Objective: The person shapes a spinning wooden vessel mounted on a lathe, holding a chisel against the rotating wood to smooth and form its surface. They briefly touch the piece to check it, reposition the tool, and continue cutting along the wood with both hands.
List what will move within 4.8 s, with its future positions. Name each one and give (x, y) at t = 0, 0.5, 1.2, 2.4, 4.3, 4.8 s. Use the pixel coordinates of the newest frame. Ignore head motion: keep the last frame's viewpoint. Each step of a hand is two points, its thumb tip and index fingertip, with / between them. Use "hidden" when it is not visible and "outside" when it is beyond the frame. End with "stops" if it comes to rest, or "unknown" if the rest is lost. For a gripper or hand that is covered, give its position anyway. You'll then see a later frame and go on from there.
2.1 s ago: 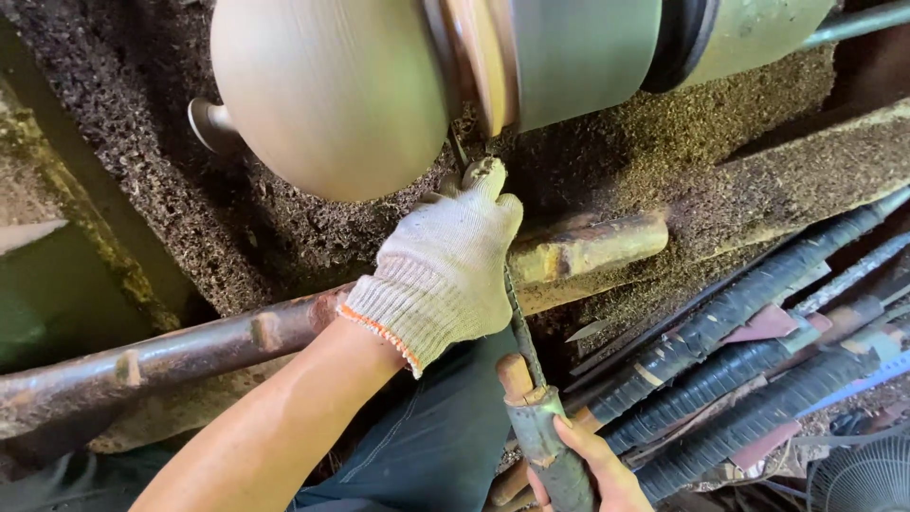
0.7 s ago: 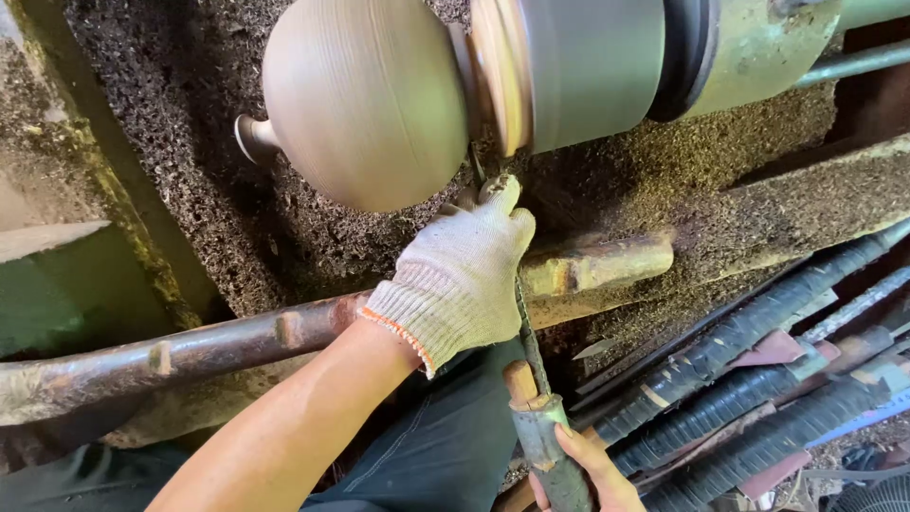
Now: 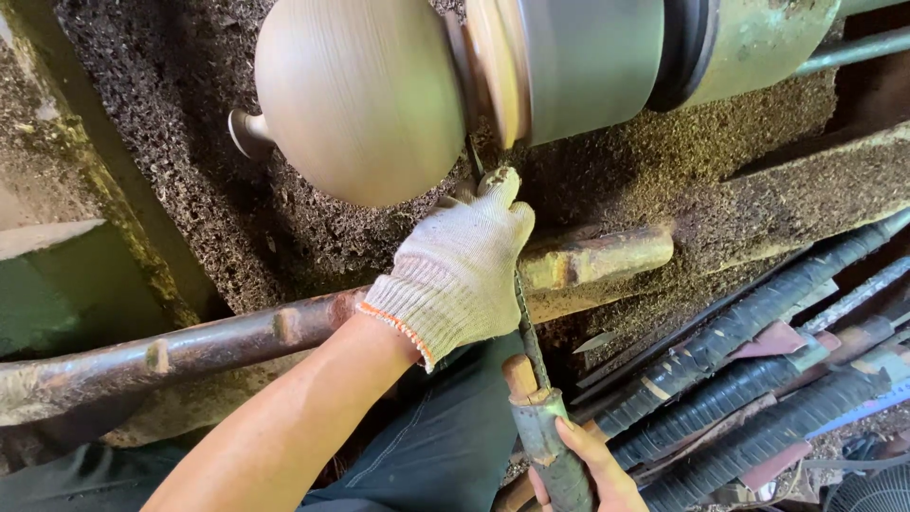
long turning gouge with tape-wrapped wooden handle: (549, 441) (547, 440) (547, 441) (532, 445) (720, 312) (720, 312)
flat steel scraper with pointed tip: (600, 340) (600, 340) (600, 340) (600, 340) outside (664, 467)
long notched tool-rest bar with holes: (286, 326) (286, 326) (286, 326) (286, 326) (286, 326) (260, 337)
left hand: (498, 285)/(504, 247) (500, 286)/(506, 247) (503, 292)/(509, 244) (504, 301)/(518, 262) (318, 266)/(318, 211) (365, 417)/(350, 320)
right hand: (565, 423)/(547, 432) (560, 416)/(540, 436) (569, 421)/(546, 442) (546, 467)/(546, 419) outside (624, 486)/(588, 474)

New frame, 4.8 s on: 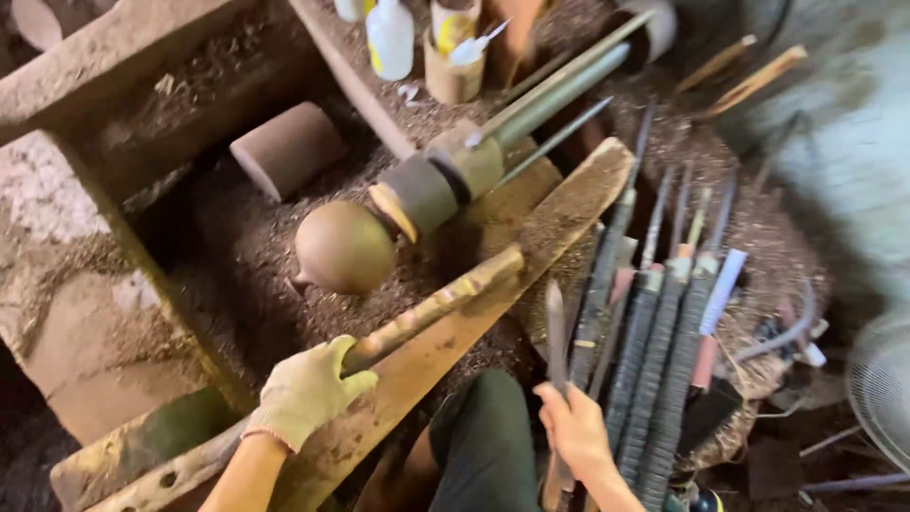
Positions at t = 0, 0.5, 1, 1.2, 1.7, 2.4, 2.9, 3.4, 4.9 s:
flat steel scraper with pointed tip: (556, 348) (425, 292) (401, 276) (395, 274) stops
left hand: (375, 383)/(349, 346) (405, 263)/(407, 280) (389, 244)/(402, 247) (381, 237)/(393, 242) (377, 237)/(388, 241) (375, 235)/(385, 239) (371, 236)/(381, 242) (371, 232)/(382, 236) (376, 232)/(387, 235)
right hand: (556, 384)/(540, 397) (456, 341)/(447, 305) (424, 325)/(422, 291) (419, 321)/(416, 285) (416, 317)/(411, 282) (417, 318)/(413, 288) (411, 324)/(410, 292) (410, 321)/(406, 288) (407, 317)/(403, 278)

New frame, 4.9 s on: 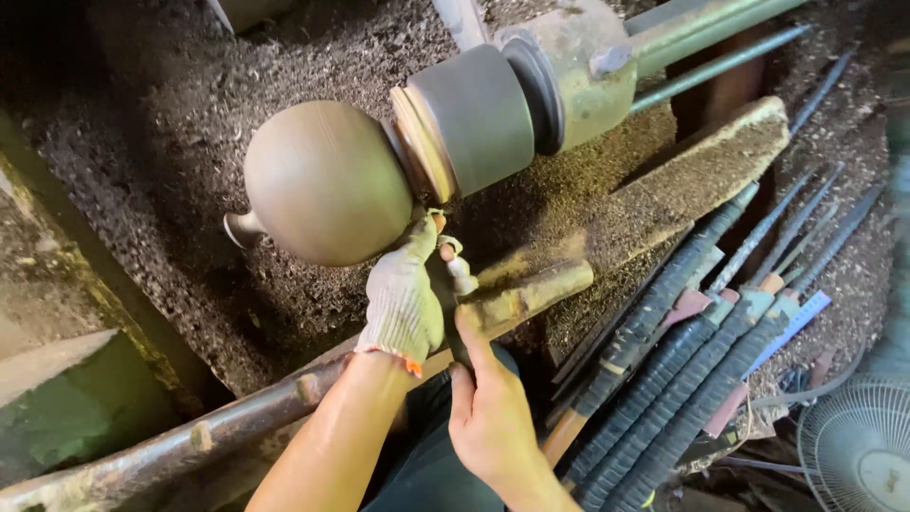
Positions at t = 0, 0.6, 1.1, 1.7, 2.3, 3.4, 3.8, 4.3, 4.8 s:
flat steel scraper with pointed tip: (446, 302) (443, 304) (442, 296) (477, 271) (492, 389) (604, 271) stops
flat steel chisel with blunt tip: hidden hidden hidden hidden hidden (599, 372) (496, 358) (454, 301) (441, 283)
long notched tool-rest bar with holes: (300, 391) (300, 391) (300, 391) (300, 391) (300, 391) (288, 440) (242, 423) (237, 407) (237, 407)
left hand: (426, 216)/(442, 221) (424, 215)/(440, 227) (427, 212)/(441, 219) (435, 221)/(446, 216) (391, 270)/(384, 274) (475, 423)/(467, 376) (415, 371)/(388, 332) (460, 247)/(458, 262) (429, 207)/(444, 225)
right hand: (455, 374)/(460, 314) (456, 365)/(461, 311) (472, 346)/(476, 297) (521, 313)/(496, 262) (524, 420)/(548, 403) (576, 450)/(566, 398) (504, 438)/(498, 421) (483, 376)/(483, 384) (458, 353)/(457, 305)

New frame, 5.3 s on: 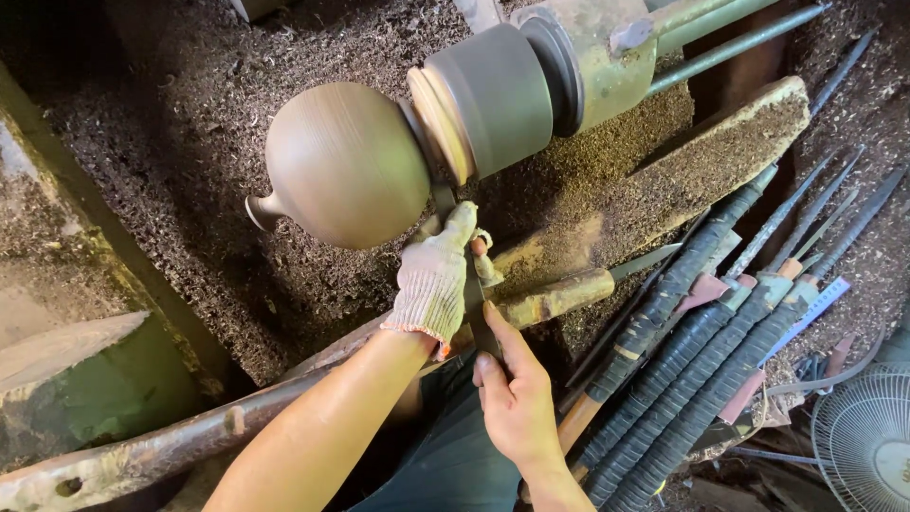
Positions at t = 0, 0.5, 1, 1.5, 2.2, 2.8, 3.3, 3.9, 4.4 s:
flat steel chisel with blunt tip: (472, 284) (470, 298) (477, 286) (502, 260) (503, 296) (468, 344) (484, 348) (455, 336) (458, 325)
long notched tool-rest bar with holes: (277, 402) (277, 402) (277, 402) (277, 402) (277, 402) (227, 469) (252, 411) (250, 443) (250, 438)
left hand: (470, 210)/(469, 219) (468, 218)/(471, 225) (470, 216)/(469, 229) (477, 213)/(478, 219) (478, 231)/(483, 246) (425, 366)/(396, 353) (222, 463)/(182, 440) (395, 388)/(379, 373) (413, 240)/(423, 246)
right hand: (480, 357)/(489, 308) (480, 361)/(483, 308) (492, 364)/(497, 308) (546, 330)/(533, 277) (554, 364)/(538, 307) (499, 431)/(500, 378) (518, 430)/(515, 381) (499, 413)/(491, 362) (484, 375)/(485, 332)

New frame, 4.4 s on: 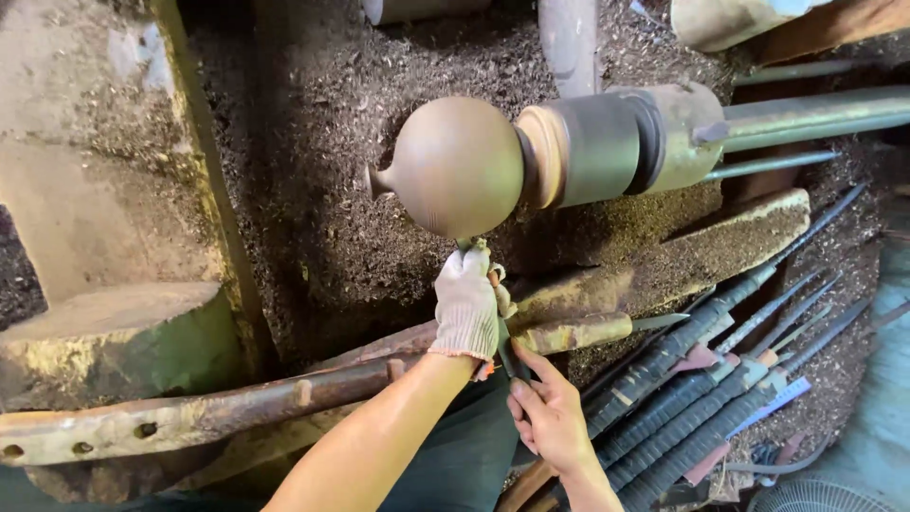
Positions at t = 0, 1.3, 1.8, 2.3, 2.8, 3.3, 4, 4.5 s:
flat steel chisel with blunt tip: (502, 336) (513, 322) (504, 327) (500, 330) (505, 323) (521, 316) (530, 311) (538, 305)
left hand: (483, 250)/(489, 257) (496, 237)/(503, 251) (488, 242)/(491, 255) (472, 242)/(479, 254) (487, 244)/(491, 253) (500, 243)/(505, 252) (490, 230)/(498, 237) (504, 228)/(509, 233)
right hand: (514, 387)/(517, 348) (527, 380)/(532, 343) (517, 386)/(521, 344) (518, 384)/(515, 344) (521, 388)/(522, 344) (541, 383)/(544, 341) (555, 361)/(546, 320) (565, 358)/(557, 317)

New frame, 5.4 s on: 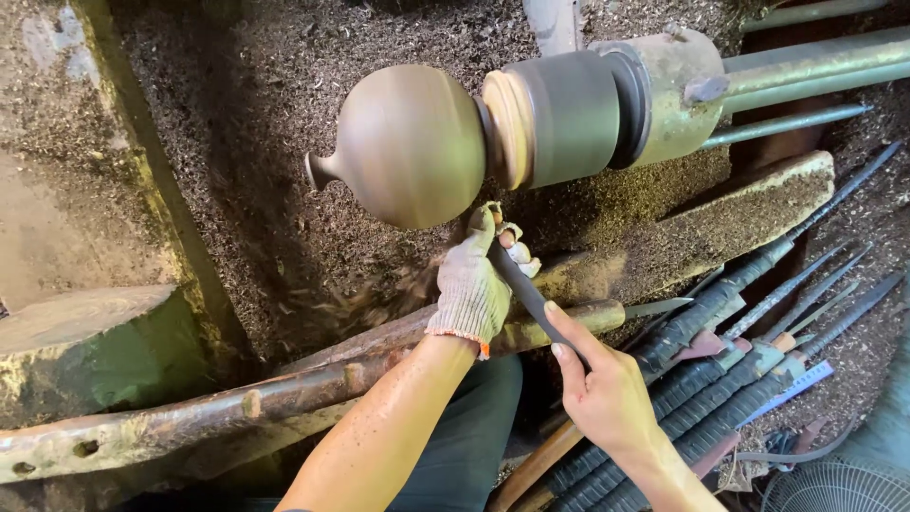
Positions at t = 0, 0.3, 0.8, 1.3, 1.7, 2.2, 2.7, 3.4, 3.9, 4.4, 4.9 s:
flat steel chisel with blunt tip: (520, 286) (517, 286) (512, 293) (504, 298) (509, 298) (519, 294) (524, 290) (522, 330) (515, 319) (526, 287) (533, 278)
long notched tool-rest bar with holes: (264, 400) (264, 400) (264, 400) (264, 400) (264, 400) (264, 400) (264, 400) (264, 400) (259, 381) (278, 376) (278, 376)
left hand: (482, 206)/(494, 219) (489, 205)/(499, 214) (481, 209)/(482, 219) (469, 217)/(467, 225) (468, 222)/(467, 224) (482, 211)/(486, 218) (483, 208)/(496, 212) (481, 199)/(473, 150) (471, 411)/(425, 359) (494, 223)/(507, 233) (478, 211)/(494, 217)
right hand: (555, 347)/(551, 303) (552, 347)/(547, 305) (539, 349)/(536, 308) (531, 353)/(524, 311) (535, 354)/(526, 311) (550, 352)/(542, 309) (557, 349)/(554, 306) (550, 405)/(552, 363) (548, 397)/(549, 356) (563, 335)/(549, 294) (560, 324)/(549, 285)

